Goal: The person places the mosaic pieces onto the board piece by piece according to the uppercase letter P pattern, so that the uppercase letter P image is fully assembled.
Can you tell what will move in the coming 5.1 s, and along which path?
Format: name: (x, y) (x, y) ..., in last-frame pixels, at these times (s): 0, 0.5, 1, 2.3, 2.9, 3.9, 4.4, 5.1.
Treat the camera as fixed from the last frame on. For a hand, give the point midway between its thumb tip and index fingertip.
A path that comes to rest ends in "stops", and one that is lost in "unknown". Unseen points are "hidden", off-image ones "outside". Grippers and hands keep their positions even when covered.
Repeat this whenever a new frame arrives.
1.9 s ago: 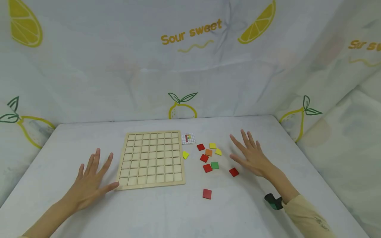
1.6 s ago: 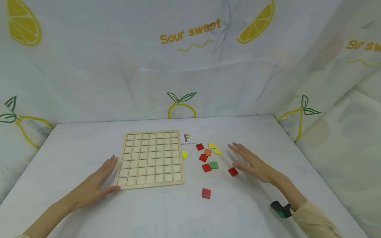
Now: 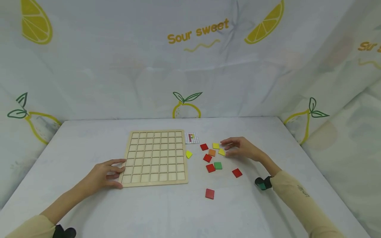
yellow mosaic tile: (222, 152) (222, 152) (222, 154) (219, 145) (202, 139) (173, 137) (166, 139) (164, 140)
right hand: (228, 149) (227, 152) (226, 155) (225, 146) (207, 140) (178, 138) (170, 139) (169, 139)

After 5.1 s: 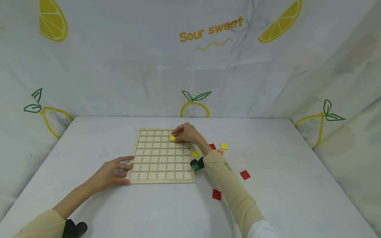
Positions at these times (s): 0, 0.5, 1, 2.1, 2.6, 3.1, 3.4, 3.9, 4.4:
orange square tile: (220, 152) (220, 152) (220, 152) (220, 152) (220, 152) (220, 152) (221, 151) (219, 147) (216, 144)
right hand: (177, 138) (176, 138) (185, 135) (231, 147) (227, 151) (225, 153) (227, 151) (226, 147) (223, 143)

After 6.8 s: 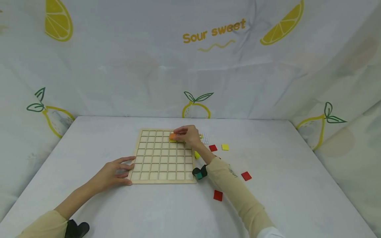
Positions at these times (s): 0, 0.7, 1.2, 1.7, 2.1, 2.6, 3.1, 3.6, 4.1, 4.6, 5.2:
right hand: (178, 136) (172, 138) (173, 138) (173, 139) (172, 139) (172, 139) (172, 138) (186, 130) (209, 131) (229, 138) (251, 156)

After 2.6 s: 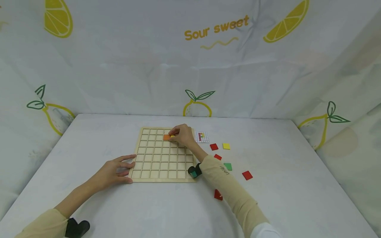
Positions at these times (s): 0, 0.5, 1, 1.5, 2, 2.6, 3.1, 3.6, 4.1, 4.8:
red square tile: (247, 175) (247, 175) (247, 175) (247, 175) (247, 175) (247, 175) (248, 177) (248, 174) (247, 163) (233, 147)
right hand: (173, 137) (173, 137) (187, 128) (211, 130) (230, 137) (252, 155) (254, 178) (255, 177) (255, 165) (238, 148)

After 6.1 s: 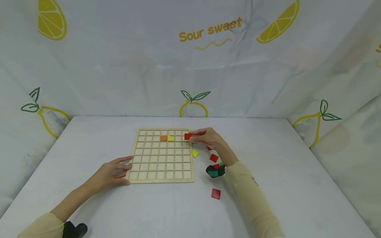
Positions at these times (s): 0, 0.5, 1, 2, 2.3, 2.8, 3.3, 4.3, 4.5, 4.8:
red square tile: (188, 137) (177, 133) (163, 135) (157, 137) stops
right hand: (195, 136) (184, 133) (169, 135) (162, 137) (162, 137) (165, 133) (182, 130) (209, 151) (212, 157) (216, 168)

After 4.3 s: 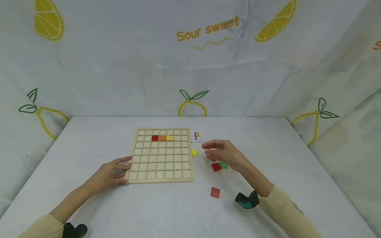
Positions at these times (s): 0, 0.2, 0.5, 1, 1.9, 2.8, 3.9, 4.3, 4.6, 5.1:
red square tile: (215, 192) (215, 192) (215, 192) (215, 192) (216, 189) (204, 175) (177, 146) (168, 143) (162, 142) (159, 143)
right hand: (208, 150) (211, 156) (216, 167) (218, 191) (219, 191) (210, 175) (183, 147) (173, 143) (168, 142) (163, 143)

